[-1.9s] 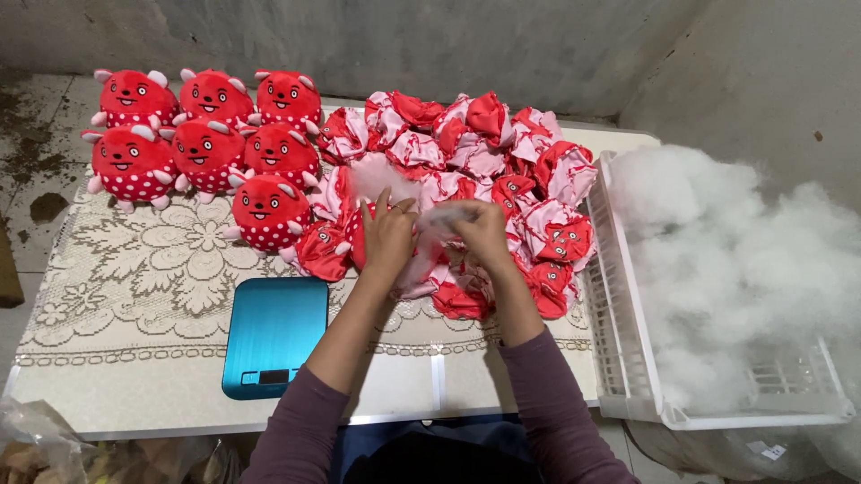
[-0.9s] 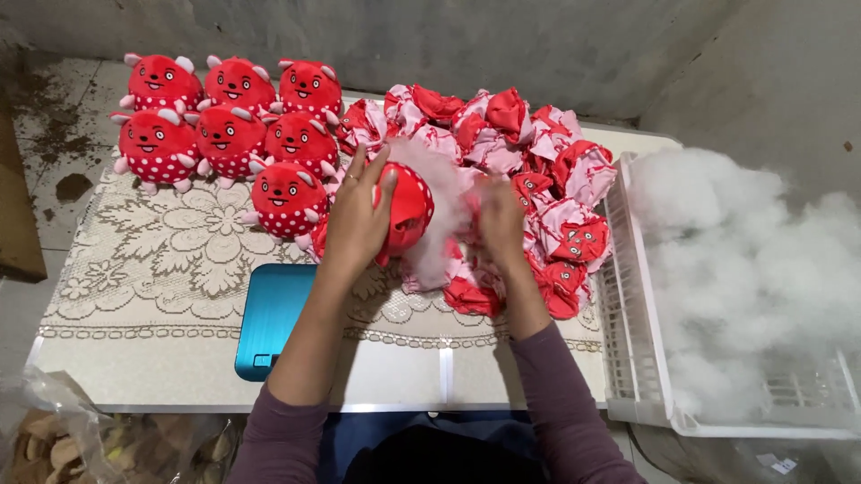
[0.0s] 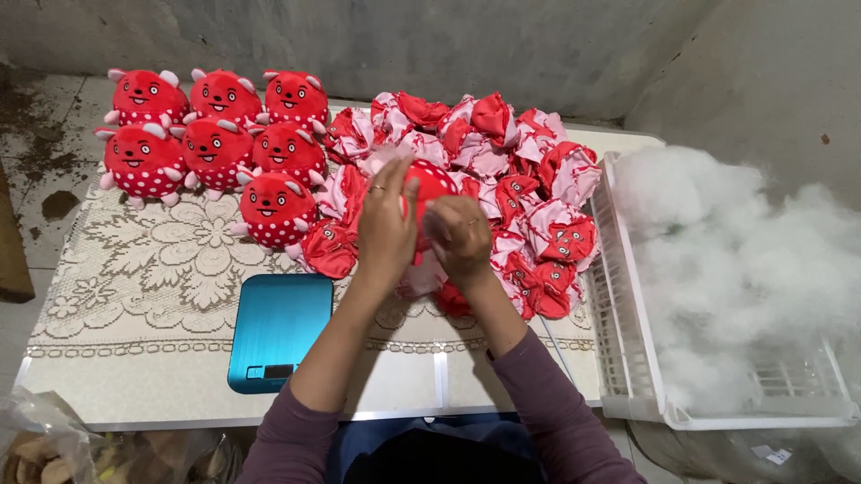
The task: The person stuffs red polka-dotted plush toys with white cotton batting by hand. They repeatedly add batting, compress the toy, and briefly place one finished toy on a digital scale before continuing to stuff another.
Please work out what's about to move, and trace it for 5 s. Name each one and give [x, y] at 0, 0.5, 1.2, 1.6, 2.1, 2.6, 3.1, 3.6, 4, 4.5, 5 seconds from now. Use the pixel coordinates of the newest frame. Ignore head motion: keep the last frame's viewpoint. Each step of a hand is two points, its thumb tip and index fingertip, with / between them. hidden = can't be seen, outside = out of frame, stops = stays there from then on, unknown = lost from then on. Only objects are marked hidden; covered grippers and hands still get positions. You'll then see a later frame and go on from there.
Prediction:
red polka-dot plush toy: [421, 202] [448, 202] [428, 189] [443, 197] [447, 199] [423, 189] [436, 193] [418, 189] [430, 188] [428, 188] [418, 195]
left hand: [418, 183]/[415, 160] [471, 222]/[450, 176] [429, 232]/[424, 162] [438, 242]/[443, 177] [450, 231]/[415, 173] [413, 194]/[402, 160] [443, 218]/[422, 179] [391, 203]/[404, 163] [426, 208]/[424, 162] [435, 203]/[405, 160] [406, 189]/[409, 186]
right hand: [427, 215]/[427, 202] [459, 198]/[465, 170] [458, 207]/[461, 168] [458, 218]/[451, 163] [458, 198]/[474, 179] [419, 220]/[451, 180] [450, 194]/[470, 167] [416, 226]/[439, 179] [431, 202]/[445, 164] [433, 205]/[449, 168] [411, 211]/[425, 181]

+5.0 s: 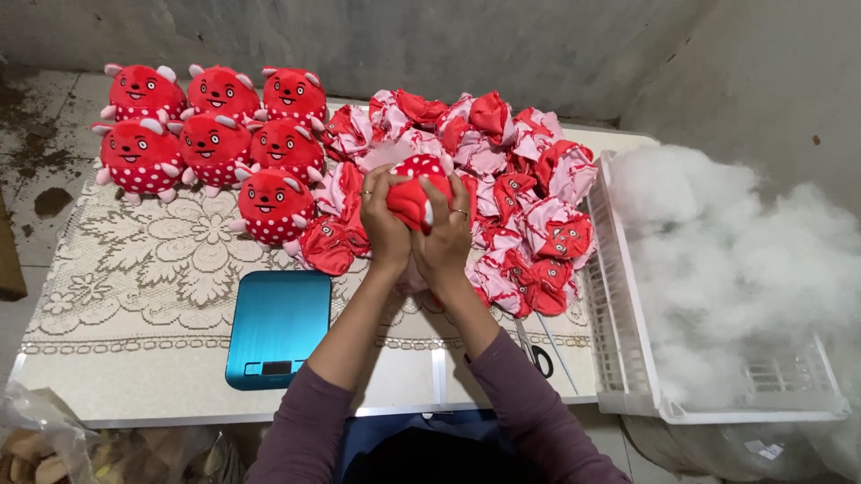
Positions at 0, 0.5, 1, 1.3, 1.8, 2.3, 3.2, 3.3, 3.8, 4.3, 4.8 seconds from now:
red polka-dot plush toy: [417, 192] [422, 191] [420, 197] [417, 196] [417, 186] [424, 186] [410, 187] [387, 190] [398, 227] stops
tuft of white cotton batting: hidden hidden hidden hidden hidden hidden hidden hidden hidden [451, 202] [446, 227]
left hand: [405, 186]/[408, 183] [417, 196]/[410, 173] [422, 190]/[418, 188] [431, 195]/[384, 173] [417, 198]/[413, 174] [427, 212]/[396, 166] [386, 208]/[396, 166] [365, 205]/[372, 163] [400, 261]/[419, 196] [400, 257]/[419, 206] [396, 257]/[421, 212]
right hand: [410, 208]/[424, 179] [436, 203]/[437, 190] [423, 220]/[412, 169] [443, 220]/[433, 168] [423, 214]/[424, 170] [442, 205]/[442, 161] [407, 216]/[419, 165] [427, 199]/[433, 161] [435, 224]/[433, 221] [452, 226]/[452, 176] [446, 219]/[436, 213]

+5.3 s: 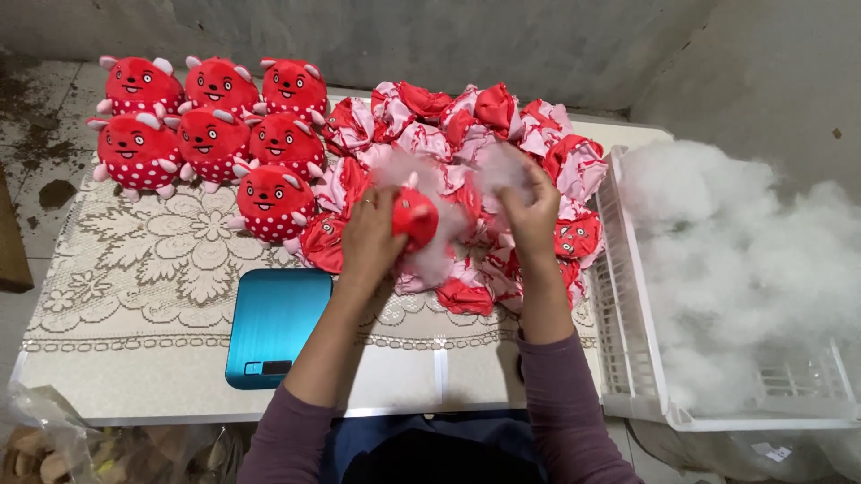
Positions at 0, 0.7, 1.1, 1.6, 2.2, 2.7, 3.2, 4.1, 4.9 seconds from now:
red polka-dot plush toy: [404, 219] [410, 192] [436, 195] [429, 195] [437, 195] [452, 200] [417, 179] [426, 192] [443, 197]
tuft of white cotton batting: [500, 172] [405, 216] [422, 212] [443, 208] hidden hidden hidden hidden hidden
left hand: [401, 232]/[396, 192] [389, 204]/[378, 139] [434, 221]/[437, 170] [425, 205]/[427, 161] [432, 219]/[436, 171] [444, 255]/[451, 200] [410, 220]/[403, 194] [429, 217]/[435, 183] [456, 246]/[418, 181]
right hand: [482, 191]/[499, 158] [420, 221]/[403, 211] [445, 198]/[441, 164] [433, 202]/[442, 175] [448, 200]/[435, 165] [472, 203]/[459, 159] [424, 224]/[418, 187] [416, 218]/[430, 206] [457, 182]/[469, 192]

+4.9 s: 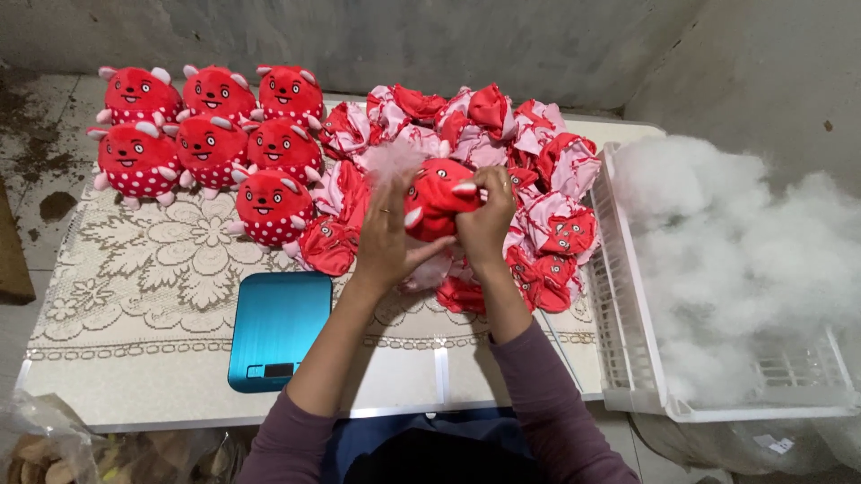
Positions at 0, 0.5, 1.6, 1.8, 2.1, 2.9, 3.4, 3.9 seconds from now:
red polka-dot plush toy: [440, 198] [429, 194] [420, 191] [421, 194] [417, 185] [415, 189] [412, 194] [418, 189]
left hand: [454, 246]/[415, 182] [420, 207]/[412, 166] [429, 227]/[422, 169] [419, 215]/[407, 177] [434, 209]/[395, 164] [401, 202]/[400, 170] [414, 232]/[419, 164] [405, 207]/[393, 169]
right hand: [454, 184]/[466, 193] [436, 206]/[451, 173] [424, 208]/[421, 202] [413, 210]/[437, 184] [432, 209]/[442, 164] [415, 218]/[438, 156] [425, 205]/[416, 173] [420, 201]/[438, 163]

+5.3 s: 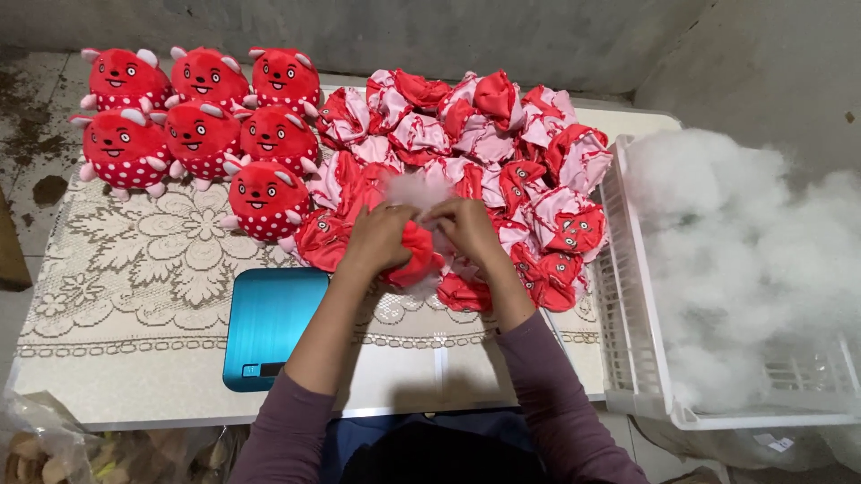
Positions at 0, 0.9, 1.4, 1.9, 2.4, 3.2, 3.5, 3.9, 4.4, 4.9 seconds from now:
red polka-dot plush toy: [404, 253] [402, 249] [398, 247] [388, 242] [348, 219] [415, 187] [414, 183] [432, 177] stops
tuft of white cotton batting: [430, 204] [434, 206] [495, 180] [456, 181] [451, 216] [427, 207] [416, 202] [434, 205] [418, 199] hidden
left hand: [404, 251]/[416, 214] [407, 240]/[428, 192] [390, 237]/[404, 207] [384, 241]/[399, 200] [311, 210]/[326, 157] [404, 175]/[401, 144] [403, 178]/[399, 133] [418, 190]/[413, 145] [400, 188]/[386, 140] [422, 205]/[416, 158]
right hand: [436, 226]/[423, 221] [427, 210]/[425, 197] [506, 174]/[501, 156] [447, 189]/[451, 172] [470, 237]/[450, 211] [418, 217]/[404, 177] [428, 199]/[411, 180] [435, 157]/[441, 120] [418, 196]/[422, 194] [426, 177]/[434, 154]

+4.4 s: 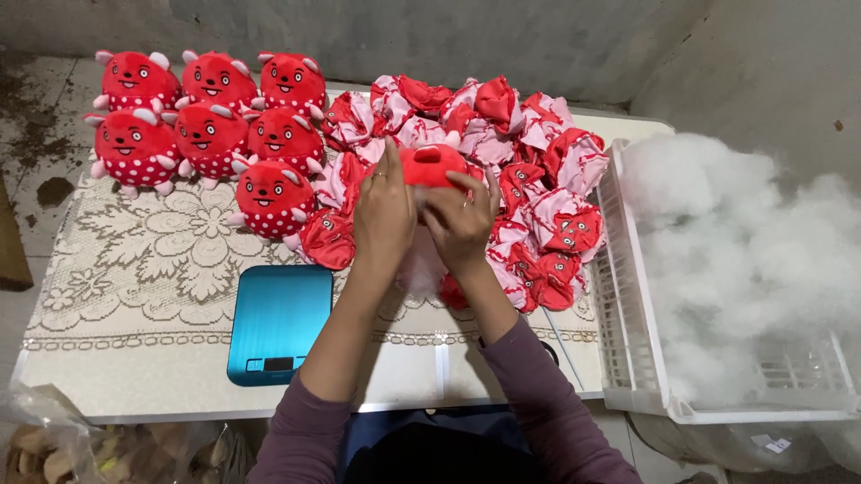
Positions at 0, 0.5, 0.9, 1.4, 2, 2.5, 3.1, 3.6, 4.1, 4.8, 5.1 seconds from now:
red polka-dot plush toy: [430, 177] [434, 178] [439, 171] [433, 169] [434, 175] [426, 176] [423, 177] [428, 177] [418, 180] [405, 184] [386, 211]
left hand: [404, 189]/[391, 142] [425, 206]/[419, 159] [426, 198]/[416, 157] [423, 202]/[397, 151] [425, 204]/[429, 172] [419, 187]/[410, 147] [415, 195]/[427, 145] [426, 202]/[440, 168] [406, 205]/[413, 164] [396, 201]/[401, 160] [373, 212]/[362, 159]
right hand: [421, 196]/[424, 194] [429, 178]/[437, 156] [437, 193]/[463, 144] [426, 186]/[446, 140] [432, 181]/[444, 144] [434, 194]/[434, 147] [435, 197]/[431, 155] [438, 179]/[442, 154] [427, 201]/[427, 167] [419, 210]/[420, 145] [452, 210]/[441, 161]

